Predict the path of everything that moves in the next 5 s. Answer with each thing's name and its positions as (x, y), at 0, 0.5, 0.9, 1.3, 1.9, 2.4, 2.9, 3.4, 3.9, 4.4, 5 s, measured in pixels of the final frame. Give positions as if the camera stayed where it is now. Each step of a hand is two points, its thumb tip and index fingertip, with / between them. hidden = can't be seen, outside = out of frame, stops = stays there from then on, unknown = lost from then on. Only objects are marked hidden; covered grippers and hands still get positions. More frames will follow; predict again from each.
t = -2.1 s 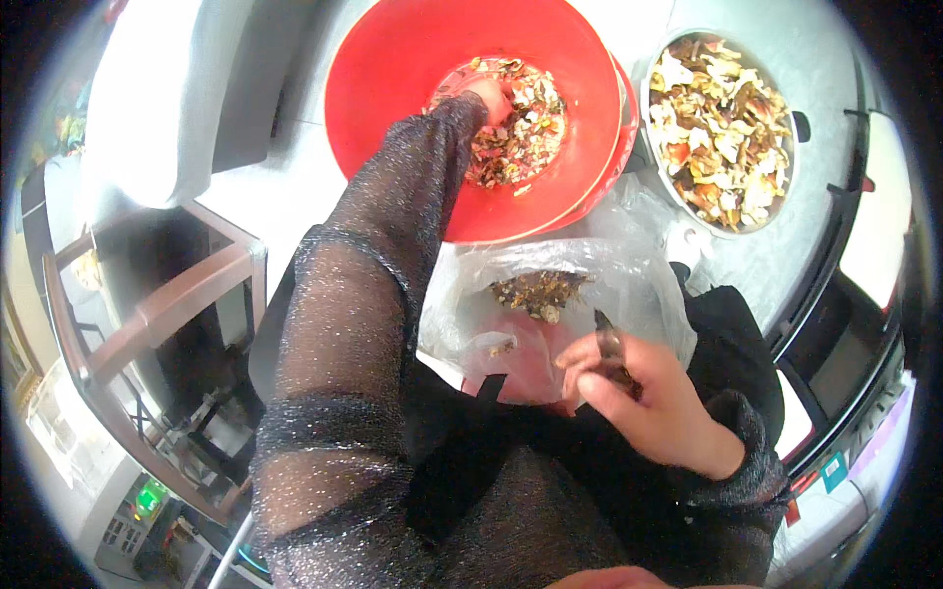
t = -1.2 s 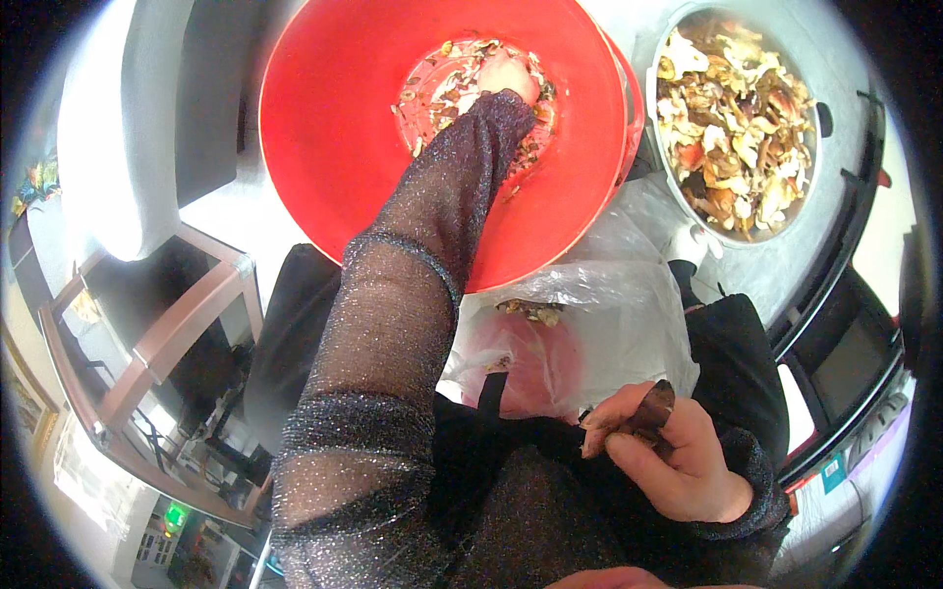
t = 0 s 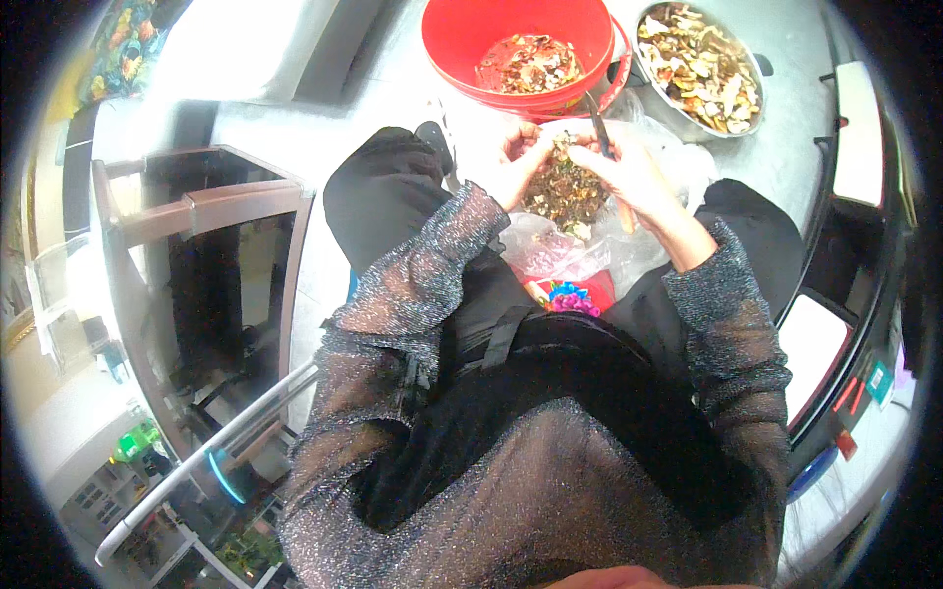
small knife with orange handle: (609, 156) (598, 199) (602, 201) (604, 197) (608, 197) (622, 178) (617, 191) (607, 195) (600, 210) stops
orange and white mushroom piece: (560, 144) (561, 174) (564, 174) (565, 175) (574, 182) (566, 176) (575, 181) (575, 204) (573, 216) (580, 211) (584, 214)
left hand: (549, 140)/(552, 137) (555, 177)/(556, 165) (549, 175)/(553, 166) (548, 174)/(554, 165) (543, 171)/(564, 180) (556, 183)/(566, 179) (572, 198)/(568, 184) (566, 192)/(569, 197) (571, 197)/(575, 205) (574, 207)/(576, 208) (576, 213)/(577, 208)
right hand: (573, 152)/(575, 145) (574, 193)/(572, 186) (582, 190)/(579, 188) (581, 190)/(580, 187) (602, 203)/(593, 183) (613, 179)/(609, 166) (584, 195)/(587, 175) (586, 208)/(586, 192) (584, 219)/(583, 201) (607, 217)/(598, 204) (604, 220)/(594, 207)

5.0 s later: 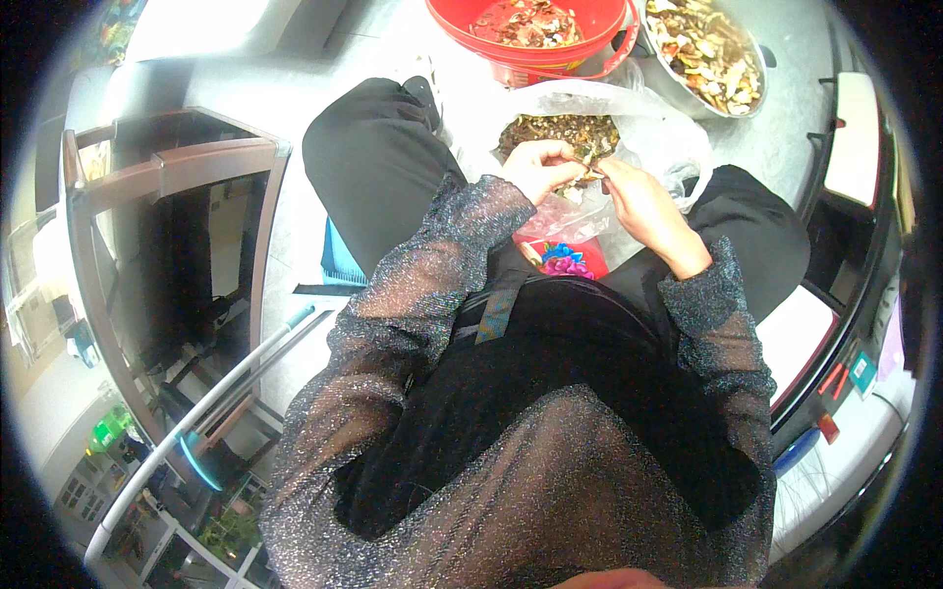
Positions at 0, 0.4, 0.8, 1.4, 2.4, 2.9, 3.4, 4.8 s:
small knife with orange handle: (606, 175) (606, 172) (629, 163) (618, 173) (641, 169) (636, 163) (625, 190) (637, 160)
orange and white mushroom piece: (588, 174) (586, 176) (597, 172) (603, 177) (609, 142) (598, 158) (602, 155) (580, 146)
left hand: (581, 171)/(581, 167) (583, 172)/(582, 170) (585, 173)/(585, 166) (594, 178)/(590, 169) (576, 154)/(578, 156) (576, 145)/(586, 150) (588, 171)/(589, 148) (577, 158)/(571, 159)
right hand: (608, 181)/(598, 168) (611, 181)/(602, 169) (610, 166)/(605, 156) (608, 189)/(607, 166) (619, 148)/(616, 137) (609, 168)/(609, 154) (618, 158)/(607, 146) (610, 151)/(610, 148)

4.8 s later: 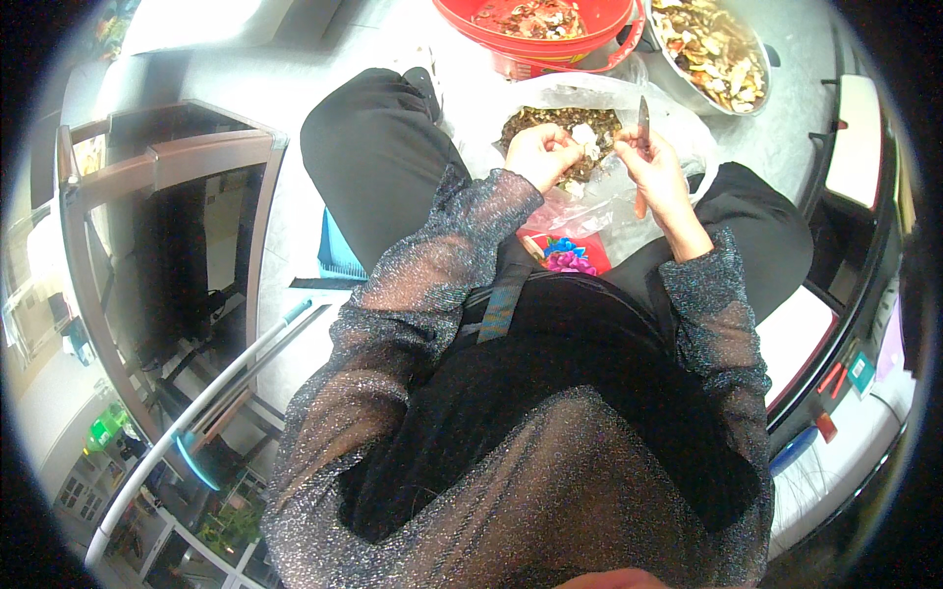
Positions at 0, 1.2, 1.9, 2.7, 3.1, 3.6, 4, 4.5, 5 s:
small knife with orange handle: (642, 155) (639, 147) (623, 147) (625, 146) (644, 143) (622, 149) (622, 148) (620, 150) (654, 140)

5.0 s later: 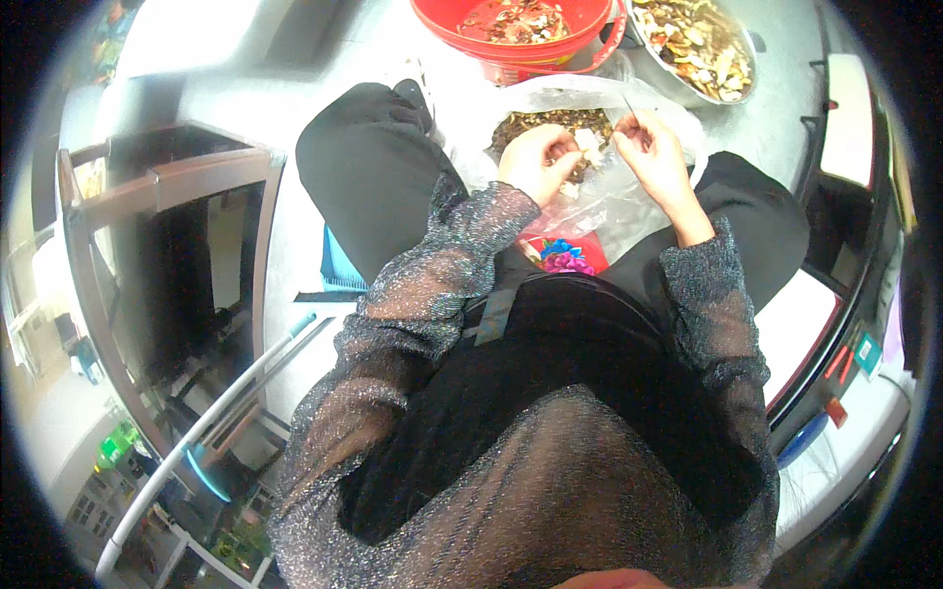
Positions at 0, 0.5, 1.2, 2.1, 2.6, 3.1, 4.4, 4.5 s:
small knife with orange handle: (641, 135) (638, 133) (629, 142) (635, 128) (702, 101) (728, 78) (646, 52) (648, 50)
orange and white mushroom piece: (586, 143) (575, 137) (585, 149) (598, 136) (670, 80) (712, 50) hidden hidden
left hand: (578, 156)/(572, 149) (555, 143)/(580, 122) (571, 149)/(588, 143) (571, 146)/(563, 140) (576, 109)/(568, 99) (606, 101)/(597, 96) (506, 19)/(501, 19) (508, 20)/(502, 19)
right hand: (617, 137)/(619, 131) (610, 131)/(605, 121) (604, 148)/(597, 137) (608, 136)/(611, 130) (679, 79)/(679, 78) (711, 46)/(714, 48) (631, 51)/(610, 48) (635, 49)/(615, 46)

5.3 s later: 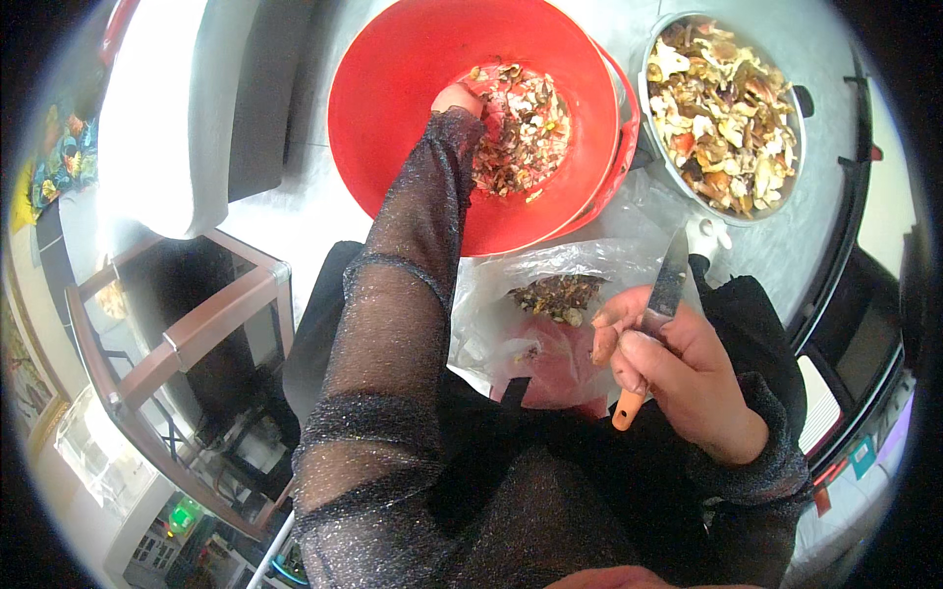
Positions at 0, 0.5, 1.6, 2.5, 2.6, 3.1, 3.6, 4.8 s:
small knife with orange handle: (651, 324) (677, 303) (584, 361) (571, 379) (563, 394) (559, 388) (554, 390) (575, 375)
thin mushroom stem: hidden hidden (510, 367) (534, 385) (534, 386) (533, 387) (532, 399) (538, 398)
left hand: (480, 97)/(476, 96) (511, 113)/(502, 110) (511, 393)/(523, 363) (525, 402)/(540, 376) (525, 403)/(540, 376) (523, 404)/(542, 373) (529, 408)/(542, 382) (533, 404)/(547, 374)
right hand: (628, 342)/(602, 324) (647, 325)/(621, 314) (580, 376)/(573, 354) (576, 394)/(573, 376) (572, 404)/(567, 387) (572, 402)/(564, 382) (572, 406)/(558, 386) (567, 387)/(567, 361)

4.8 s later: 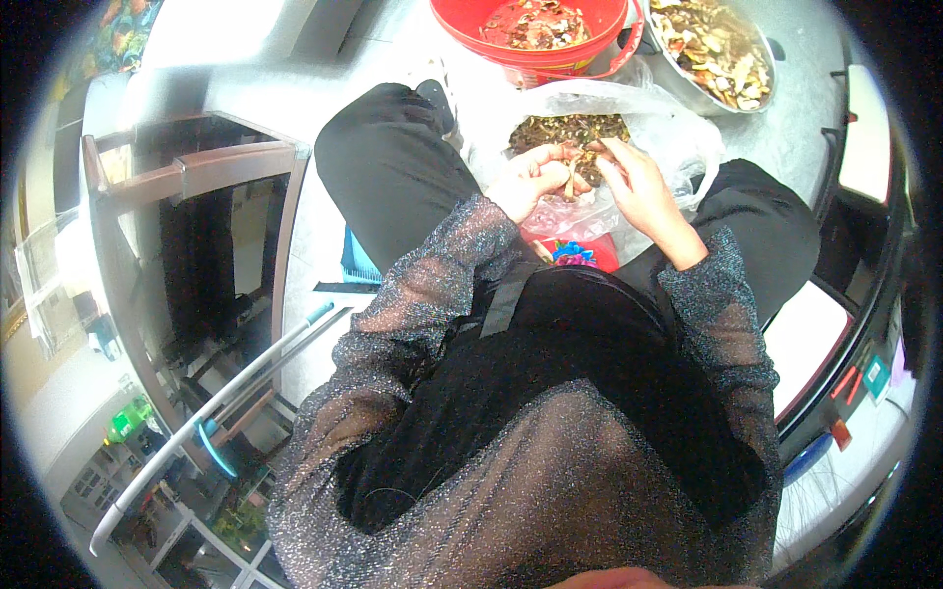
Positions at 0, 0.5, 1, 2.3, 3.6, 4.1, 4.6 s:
small knife with orange handle: (607, 155) (652, 123) (710, 46) (672, 28) (611, 157) (610, 162) (607, 165)
thin mushroom stem: (573, 175) (604, 138) hidden hidden hidden hidden hidden
left hand: (571, 168)/(581, 158) (581, 119)/(585, 107) (585, 63)/(588, 61) (519, 33)/(513, 29) (573, 165)/(574, 168) (575, 168)/(577, 174) (578, 171)/(578, 174)
right hand: (601, 163)/(599, 145) (625, 128)/(629, 120) (695, 14)/(691, 23) (658, 34)/(640, 30) (587, 160)/(582, 152) (588, 168)/(584, 158) (585, 176)/(580, 164)

